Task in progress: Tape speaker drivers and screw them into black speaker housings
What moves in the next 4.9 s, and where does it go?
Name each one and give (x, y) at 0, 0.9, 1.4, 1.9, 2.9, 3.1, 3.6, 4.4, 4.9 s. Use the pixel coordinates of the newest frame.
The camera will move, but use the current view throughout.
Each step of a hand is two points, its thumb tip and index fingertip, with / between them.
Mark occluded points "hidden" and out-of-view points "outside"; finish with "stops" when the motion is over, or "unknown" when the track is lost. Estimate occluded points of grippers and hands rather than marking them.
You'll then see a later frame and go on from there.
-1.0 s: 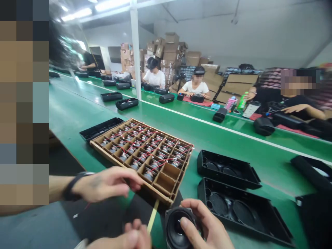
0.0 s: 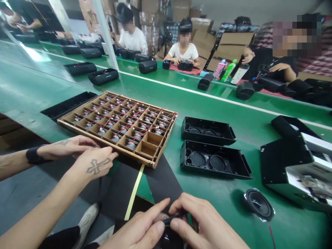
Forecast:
round black speaker driver with red wire: (170, 234) (167, 237) (167, 237) (167, 235) (169, 235) (169, 235) (172, 235) (174, 235) (177, 242)
left hand: (162, 226)/(168, 200) (164, 214)/(176, 215) (168, 210)/(177, 220) (171, 209)/(175, 221) (170, 210)/(180, 220) (172, 210)/(180, 218) (173, 209)/(179, 219) (174, 211)/(177, 225) (177, 218)/(185, 218)
right hand: (170, 223)/(170, 221) (176, 207)/(181, 222) (174, 208)/(179, 223) (173, 208)/(177, 223) (178, 209)/(183, 224) (179, 211)/(183, 225) (182, 210)/(186, 225) (183, 214)/(187, 231) (186, 218)/(194, 234)

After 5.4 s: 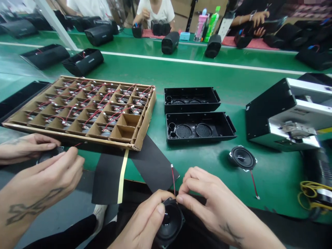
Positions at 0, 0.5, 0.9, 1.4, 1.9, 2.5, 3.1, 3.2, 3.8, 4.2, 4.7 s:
round black speaker driver with red wire: (169, 221) (169, 221) (170, 222) (171, 220) (172, 219) (172, 224) (172, 220) (173, 221) (179, 229) (178, 228) (177, 226)
left hand: (166, 204)/(177, 202) (165, 200)/(174, 198) (166, 200)/(176, 201) (168, 197)/(176, 199) (173, 195)/(177, 206) (171, 199)/(177, 209) (173, 196)/(179, 210) (173, 197)/(179, 212) (176, 210)/(185, 203) (180, 204)/(189, 217) (180, 201)/(187, 216)
right hand: (179, 196)/(184, 205) (177, 193)/(183, 205) (176, 191)/(184, 205) (177, 192)/(184, 205) (178, 194)/(183, 208) (182, 197)/(188, 208) (184, 196)/(188, 209) (184, 196)/(187, 209) (189, 198)/(185, 202) (187, 199)/(192, 210) (187, 199)/(189, 209)

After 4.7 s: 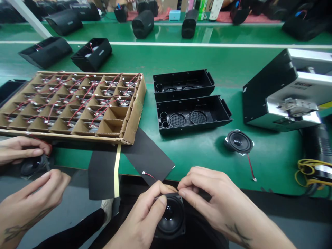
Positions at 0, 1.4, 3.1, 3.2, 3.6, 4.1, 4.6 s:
round black speaker driver with red wire: (170, 216) (171, 213) (182, 208) (177, 210) (168, 212) (163, 212) (167, 214)
left hand: (172, 191)/(181, 205) (170, 189)/(175, 200) unknown
right hand: (180, 188)/(182, 198) (181, 190)/(183, 199) (185, 195)/(187, 198) (180, 201)/(182, 203) (170, 191)/(169, 189) (172, 186)/(172, 192) (174, 187)/(178, 194)

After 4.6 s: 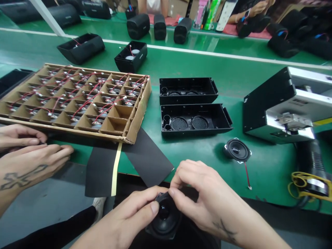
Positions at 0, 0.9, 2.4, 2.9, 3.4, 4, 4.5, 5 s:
round black speaker driver with red wire: (164, 215) (167, 217) hidden hidden (132, 190) (139, 198) (139, 195) (142, 194)
left hand: (153, 204)/(163, 189) (166, 195)/(174, 194) (96, 153)/(107, 151) (70, 151)/(85, 148) (90, 171)/(111, 166) (139, 186)/(153, 179) (140, 182)/(153, 177) (144, 177)/(158, 178)

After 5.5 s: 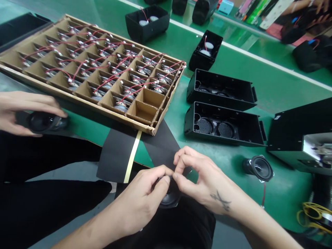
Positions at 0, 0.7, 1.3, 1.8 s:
round black speaker driver with red wire: (168, 193) (168, 187) (180, 198) (198, 160)
left hand: (173, 175)/(182, 181) (173, 174)/(182, 180) (185, 180)/(190, 183) (198, 143)/(202, 147)
right hand: (178, 176)/(181, 180) (178, 174)/(182, 177) (180, 180)/(189, 182) (281, 172)/(282, 160)

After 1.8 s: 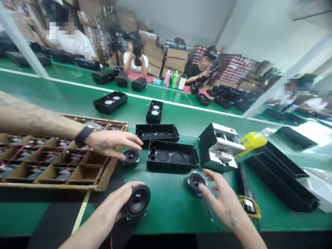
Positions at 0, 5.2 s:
round black speaker driver with red wire: (138, 201) (156, 203)
round black speaker driver with red wire: (197, 183) (207, 169)
left hand: (132, 186)/(145, 186) (148, 218)/(163, 195)
right hand: (199, 184)/(201, 173) (217, 168)/(209, 159)

